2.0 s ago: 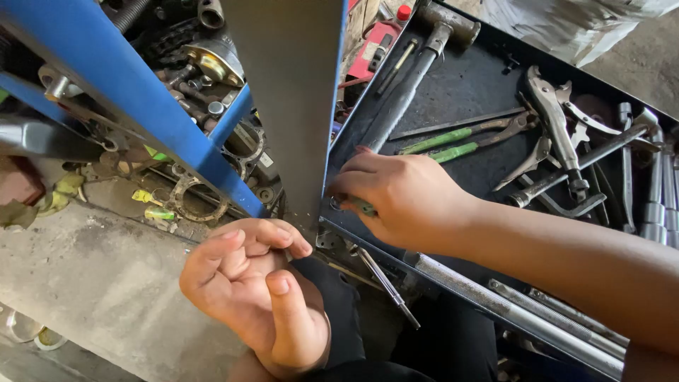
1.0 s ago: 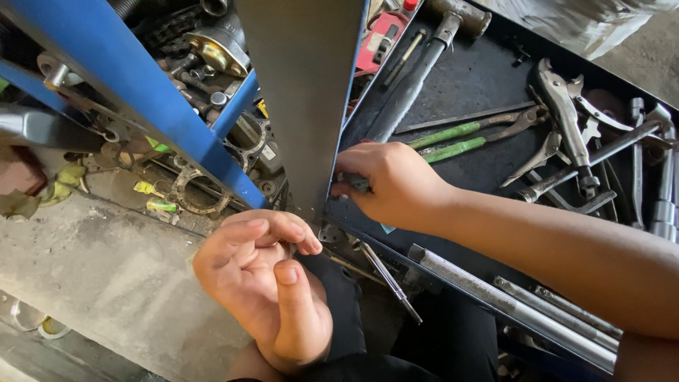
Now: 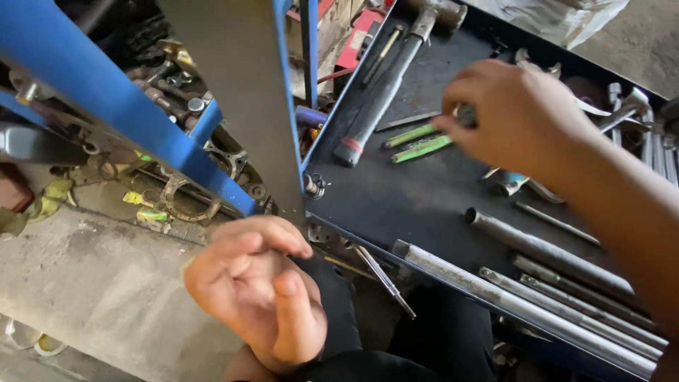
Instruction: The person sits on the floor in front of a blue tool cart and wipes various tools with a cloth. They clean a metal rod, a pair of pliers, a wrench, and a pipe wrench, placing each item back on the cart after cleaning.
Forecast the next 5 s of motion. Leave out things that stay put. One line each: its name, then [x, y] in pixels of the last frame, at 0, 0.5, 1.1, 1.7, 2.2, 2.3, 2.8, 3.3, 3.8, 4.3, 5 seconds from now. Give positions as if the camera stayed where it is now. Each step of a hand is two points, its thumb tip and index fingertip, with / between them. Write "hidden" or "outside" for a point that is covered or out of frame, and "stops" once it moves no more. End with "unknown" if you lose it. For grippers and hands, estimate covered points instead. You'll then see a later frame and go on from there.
teal cloth: [488, 143] [513, 137] [537, 130] [531, 138] [528, 202] [520, 265] [541, 302] outside outside outside outside
thin flat metal rod: [416, 119] [416, 119] [422, 124] [425, 124] [388, 156] [362, 209] [400, 288] [501, 361] [508, 368] outside outside
left hand: [288, 274]/[240, 236] [427, 199]/[425, 176] [428, 184]/[417, 167] [419, 180]/[407, 171] [418, 238]/[410, 197] [419, 272]/[421, 226] [451, 375]/[447, 367] outside outside outside outside
right hand: [437, 128]/[456, 117] [500, 102]/[485, 88] [487, 121]/[473, 108] [485, 125]/[474, 111] [481, 202]/[471, 176] [473, 261]/[465, 227] [577, 318]/[526, 257] outside/[538, 379] outside outside outside

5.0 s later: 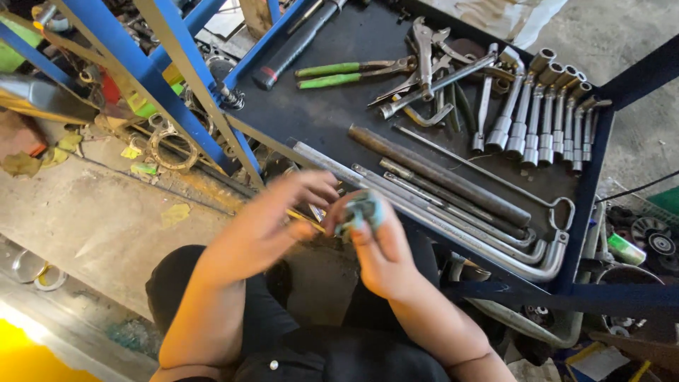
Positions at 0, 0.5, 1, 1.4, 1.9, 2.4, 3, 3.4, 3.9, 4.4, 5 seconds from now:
teal cloth: [361, 212] [319, 221] [328, 267] [392, 234] [386, 150] [354, 130] [349, 142] [395, 106] [369, 148] [367, 156] [370, 155]
thin flat metal rod: [351, 216] [304, 214] [270, 221] [317, 173] [325, 130] [301, 106] [300, 112] [303, 107] [303, 107] [316, 113] [316, 115]
left hand: [322, 231]/[331, 184] [292, 210]/[293, 203] [222, 176]/[224, 174] [235, 139]/[187, 83] [265, 129]/[266, 108] [259, 117]/[247, 95] [264, 119]/[252, 100] [254, 118]/[253, 105] [261, 119]/[283, 105] [265, 121]/[287, 113] [265, 121]/[287, 112]
right hand: [357, 221]/[346, 221] [313, 232]/[309, 225] [327, 280]/[317, 282] [386, 248]/[378, 247] [397, 160]/[406, 149] [362, 143]/[373, 133] [369, 154]/[368, 138] [399, 115]/[410, 109] [378, 156]/[356, 142] [379, 161]/[355, 154] [381, 159]/[357, 151]

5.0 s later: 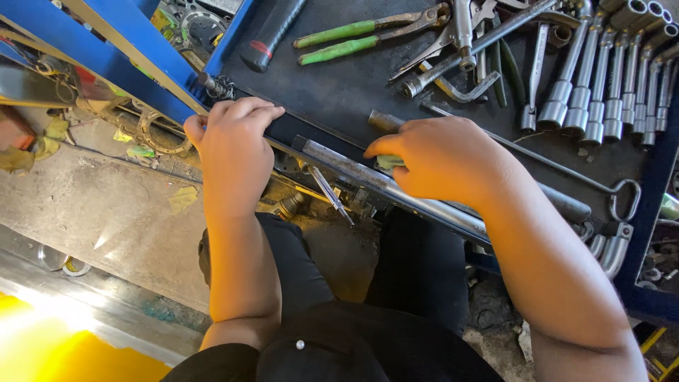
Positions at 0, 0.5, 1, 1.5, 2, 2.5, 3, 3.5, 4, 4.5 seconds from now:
teal cloth: [389, 161] [396, 149] [390, 157] [389, 159] [416, 133] [404, 143] [406, 138] [447, 78] [450, 129] [464, 216]
green-handled pliers: [376, 33] [376, 33] [376, 33] [376, 33] [376, 33] [376, 33] [374, 30] outside [406, 138] [414, 236]
left hand: [253, 127]/[280, 112] [248, 130]/[274, 105] [255, 127]/[282, 106] [255, 128]/[282, 107] [251, 126]/[279, 101] [322, 91]/[329, 74] [344, 55]/[343, 17] [354, 35]/outside [396, 198]/[357, 170] [397, 272]/[367, 256]
right hand: [405, 170]/[373, 155] [404, 166]/[380, 140] [399, 173]/[381, 145] [402, 172]/[382, 146] [416, 156]/[405, 123] [409, 160]/[407, 138] [416, 156]/[404, 129] [436, 94]/[469, 52] [489, 96]/[463, 86] [433, 217]/[449, 183]

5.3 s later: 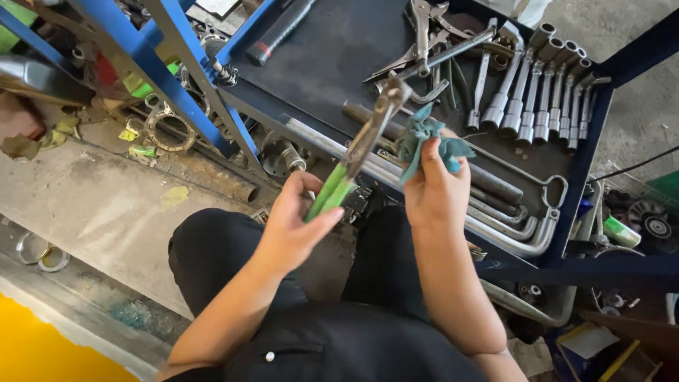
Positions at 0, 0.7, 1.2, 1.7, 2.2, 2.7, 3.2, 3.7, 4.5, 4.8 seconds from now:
teal cloth: [433, 145] [404, 150] [383, 169] [405, 166] [442, 166] [442, 201] [439, 193] [408, 163] [368, 190] [404, 171]
green-handled pliers: [351, 168] [363, 195] [357, 196] [362, 202] [355, 214] [344, 230] [344, 221] [360, 183] [358, 170] [337, 81]
left hand: [337, 211]/[318, 191] [326, 221]/[356, 211] [322, 220]/[357, 205] [327, 224]/[358, 214] [319, 228]/[347, 227] [317, 245]/[325, 241] [313, 235]/[322, 235] [345, 219]/[324, 194] [347, 204]/[323, 178] [324, 133]/[298, 104]
right hand: [428, 139]/[429, 132] [414, 152]/[394, 141] [394, 181]/[385, 165] [412, 178]/[416, 154] [440, 171]/[439, 129] [420, 208]/[412, 181] [444, 204]/[422, 166] [404, 171]/[396, 148] [359, 199]/[355, 182] [396, 182]/[388, 155]

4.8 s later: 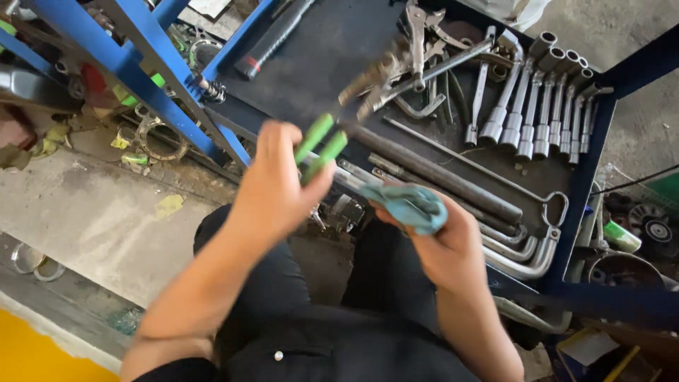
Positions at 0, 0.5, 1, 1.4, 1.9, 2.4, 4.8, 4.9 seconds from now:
teal cloth: [412, 206] [463, 214] [472, 218] [474, 214] [474, 219] [482, 222] hidden [492, 236]
green-handled pliers: [342, 119] outside outside [310, 1] outside [265, 3] stops
left hand: [328, 168]/[301, 141] [320, 61]/[296, 35] [326, 54]/[305, 37] [326, 62]/[306, 45] [327, 62]/[304, 43] outside [406, 11]/[411, 2] [406, 1]/outside
right hand: [403, 217]/[395, 189] [452, 223]/[447, 198] [462, 220]/[458, 203] [465, 212]/[461, 197] [464, 214]/[461, 203] [472, 213]/[481, 199] unknown

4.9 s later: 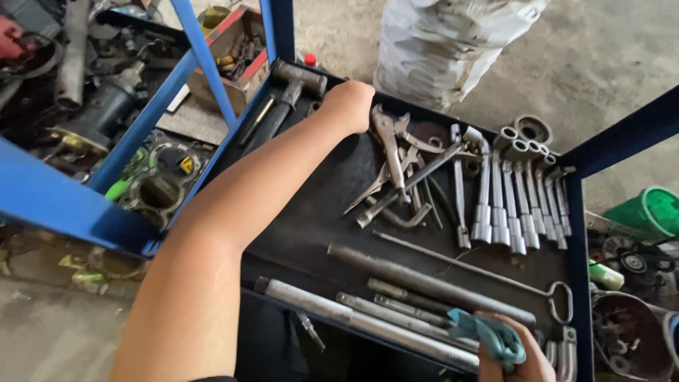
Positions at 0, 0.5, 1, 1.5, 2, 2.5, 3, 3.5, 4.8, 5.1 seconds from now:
teal cloth: [492, 338] [511, 332] [502, 332] [497, 307] [516, 364] outside outside outside outside outside
small dark metal part with bolt: hidden hidden hidden [383, 196] outside outside outside outside outside [182, 268]
left hand: [359, 117]/[363, 108] [346, 113]/[345, 107] [351, 118]/[360, 115] [377, 189]/[384, 177] outside outside/[389, 374] outside/[391, 379] outside outside/[282, 366] [208, 260]/[199, 244]
right hand: [484, 345]/[491, 320] [499, 338]/[500, 313] [498, 336]/[493, 312] [495, 312]/[494, 297] outside/[537, 346] outside outside outside outside outside/[422, 378]

